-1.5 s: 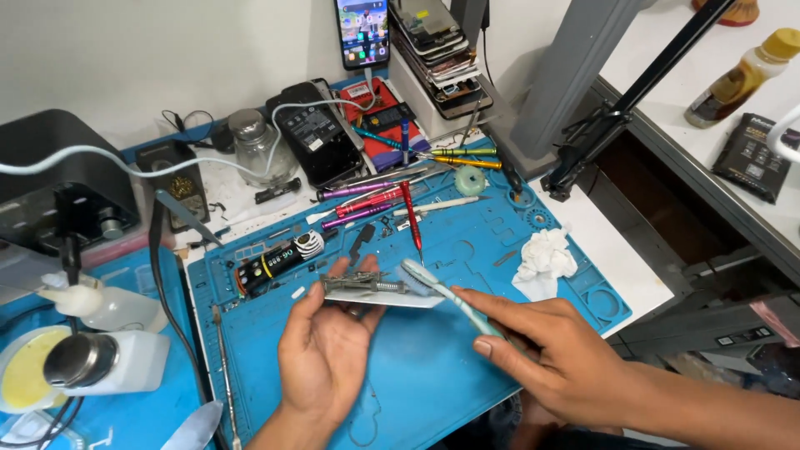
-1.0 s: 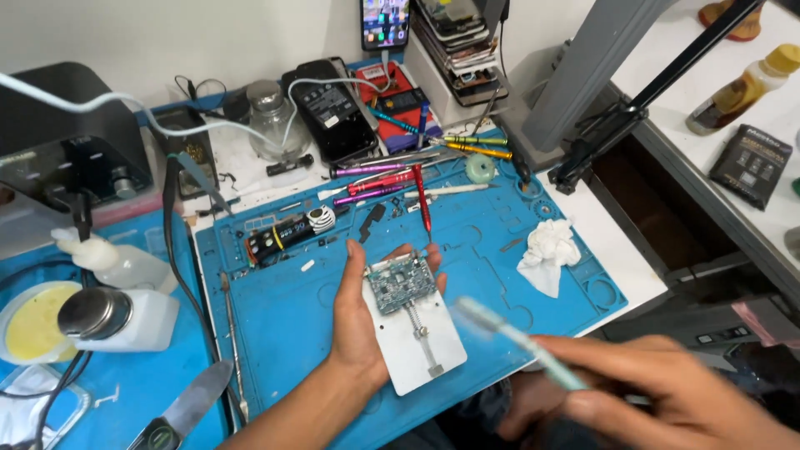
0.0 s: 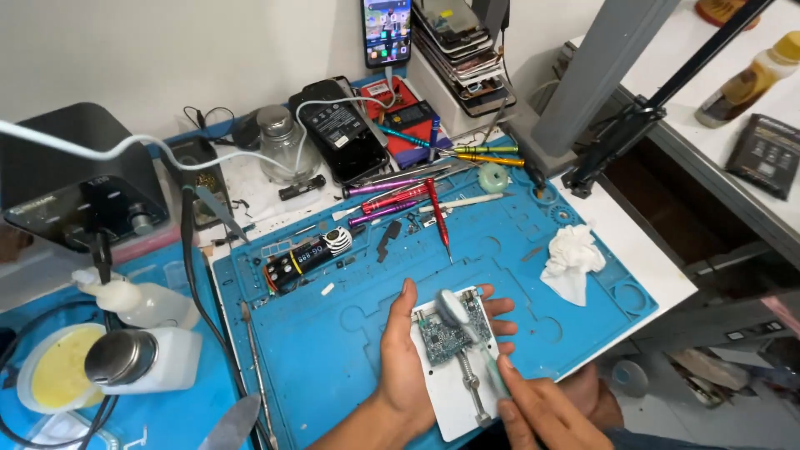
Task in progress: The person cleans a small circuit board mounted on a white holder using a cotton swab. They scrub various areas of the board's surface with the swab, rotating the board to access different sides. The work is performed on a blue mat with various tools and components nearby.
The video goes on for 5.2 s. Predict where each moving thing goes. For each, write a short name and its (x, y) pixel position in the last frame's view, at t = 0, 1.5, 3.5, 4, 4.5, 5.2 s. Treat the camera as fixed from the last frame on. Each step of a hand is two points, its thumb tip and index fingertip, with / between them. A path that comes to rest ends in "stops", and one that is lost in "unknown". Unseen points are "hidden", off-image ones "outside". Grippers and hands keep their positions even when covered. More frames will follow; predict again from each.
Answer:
pale green and white toothbrush: (492, 366) (511, 385) (492, 400) (487, 394) (480, 397) (505, 373)
left hand: (409, 281)/(493, 289) (415, 291)/(486, 292) (420, 307)/(482, 298) (423, 306)/(482, 298) (416, 306)/(476, 297) (416, 306)/(478, 295)
right hand: (506, 402)/(503, 355) (517, 443)/(509, 402) (508, 430)/(513, 382) (507, 431)/(504, 391) (510, 429)/(514, 386) (505, 419)/(504, 383)

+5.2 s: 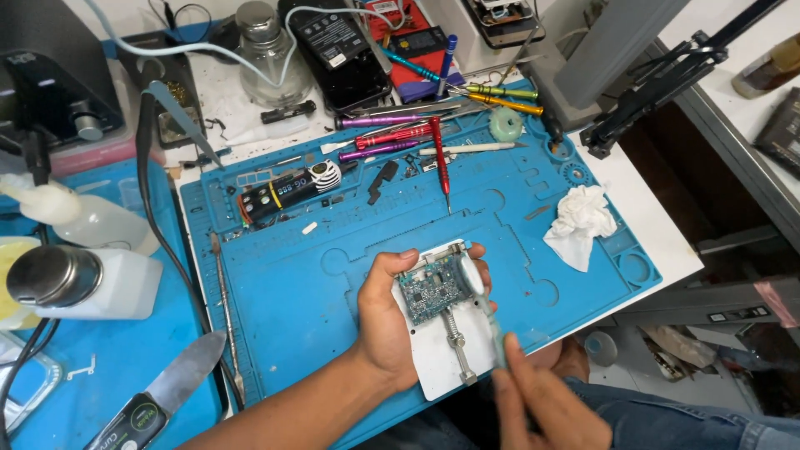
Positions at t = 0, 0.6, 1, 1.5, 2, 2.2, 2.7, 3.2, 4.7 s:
pale green and white toothbrush: (498, 337) (448, 375) (479, 350) (455, 365) (451, 375) (483, 357) (476, 367) (455, 377) (472, 361)
right hand: (491, 385)/(495, 348) (474, 396)/(479, 360) (490, 384)/(493, 351) (476, 395)/(484, 352) (477, 403)/(484, 358) (485, 399)/(495, 355) (493, 394)/(501, 352) (476, 410)/(481, 367) (485, 396)/(491, 357)

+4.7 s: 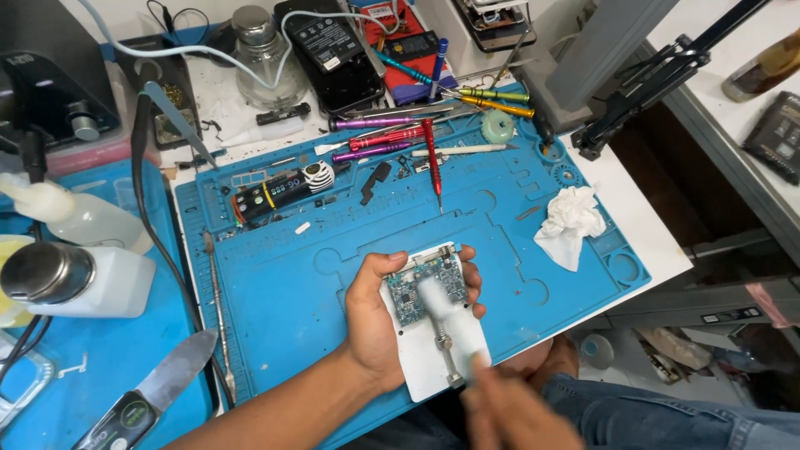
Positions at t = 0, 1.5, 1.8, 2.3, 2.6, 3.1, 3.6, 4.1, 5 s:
pale green and white toothbrush: (466, 357) (491, 342) (496, 337) (466, 354) (477, 349) (444, 373) (460, 363) (491, 347) (466, 357)
right hand: (479, 392)/(485, 353) (485, 385)/(488, 349) (489, 379)/(494, 345) (473, 394)/(479, 353) (480, 385)/(481, 349) (463, 399)/(466, 359) (476, 392)/(482, 353) (493, 387)/(496, 346) (483, 385)/(487, 349)

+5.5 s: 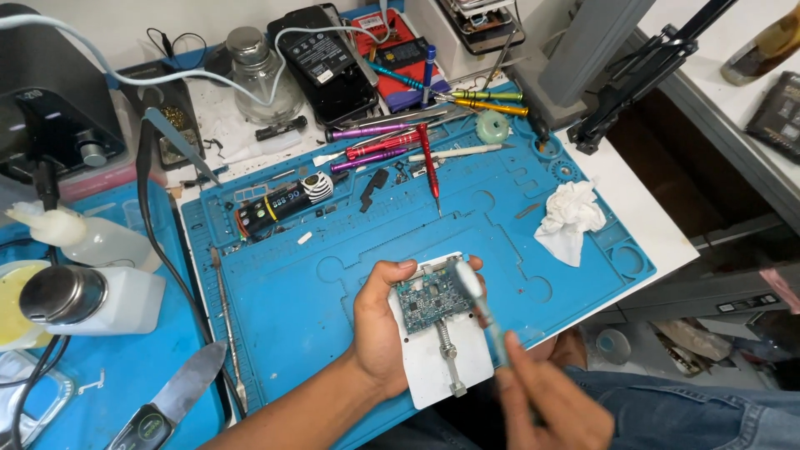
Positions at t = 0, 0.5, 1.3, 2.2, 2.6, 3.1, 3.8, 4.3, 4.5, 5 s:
pale green and white toothbrush: (498, 337) (483, 347) (453, 369) (447, 373) (491, 345) (442, 378) (480, 347) (443, 375) (491, 338) (463, 360)
right hand: (499, 376)/(503, 343) (489, 385)/(490, 349) (473, 394)/(472, 358) (465, 402)/(467, 360) (490, 379)/(492, 344) (467, 398)/(467, 364) (487, 380)/(490, 347) (468, 393)/(469, 358) (492, 381)/(497, 345) (477, 389)/(480, 352)

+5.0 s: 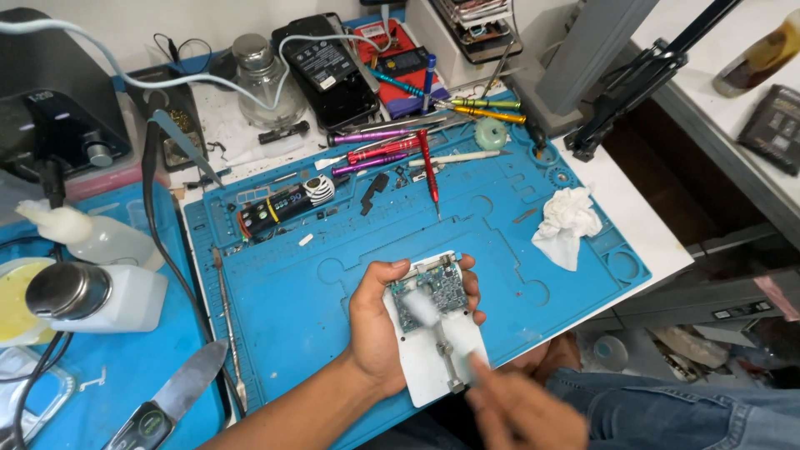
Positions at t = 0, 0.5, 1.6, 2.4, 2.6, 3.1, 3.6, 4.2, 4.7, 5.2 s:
pale green and white toothbrush: (462, 363) (451, 371) (486, 349) (451, 372) (458, 373) (475, 361) (468, 365) (494, 339) (480, 350) (460, 364)
right hand: (476, 392)/(479, 355) (474, 393)/(474, 357) (483, 384)/(485, 351) (468, 402)/(467, 366) (475, 390)/(477, 359) (494, 384)/(497, 350) (488, 384)/(489, 352) (491, 372)/(498, 343) (484, 384)/(485, 350) (480, 391)/(482, 355)

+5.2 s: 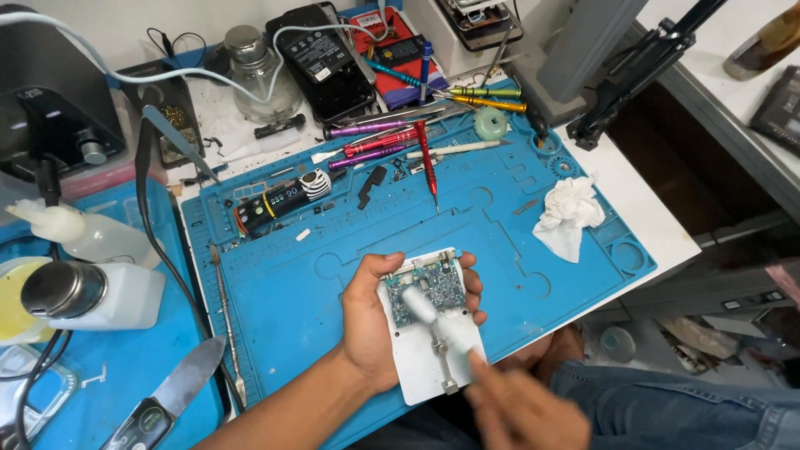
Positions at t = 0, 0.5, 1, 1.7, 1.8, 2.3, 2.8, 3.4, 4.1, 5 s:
circuit board clamped in white holder: (432, 324) (431, 325) (432, 325) (436, 323) (434, 324) (434, 322) (433, 322) (437, 327) (436, 329) (449, 339)
pale green and white toothbrush: (459, 357) (447, 368) (470, 354) (467, 350) (492, 333) (485, 328) (552, 329) (513, 299) (480, 273) (498, 280)
left hand: (400, 257)/(471, 261) (398, 258)/(468, 259) (397, 258)/(470, 257) (399, 257)/(473, 257) (400, 257)/(472, 257) (399, 261)/(471, 258) (396, 256)/(476, 256) (407, 250)/(486, 265) (405, 255)/(484, 262) (415, 271)/(485, 274)
right hand: (480, 384)/(481, 349) (476, 386)/(477, 355) (481, 389)/(483, 353) (479, 385)/(483, 351) (492, 379)/(499, 342) (481, 365)/(482, 337) (554, 350)/(568, 318) (555, 302)/(533, 283) (512, 243)/(500, 268) (538, 244)/(539, 276)

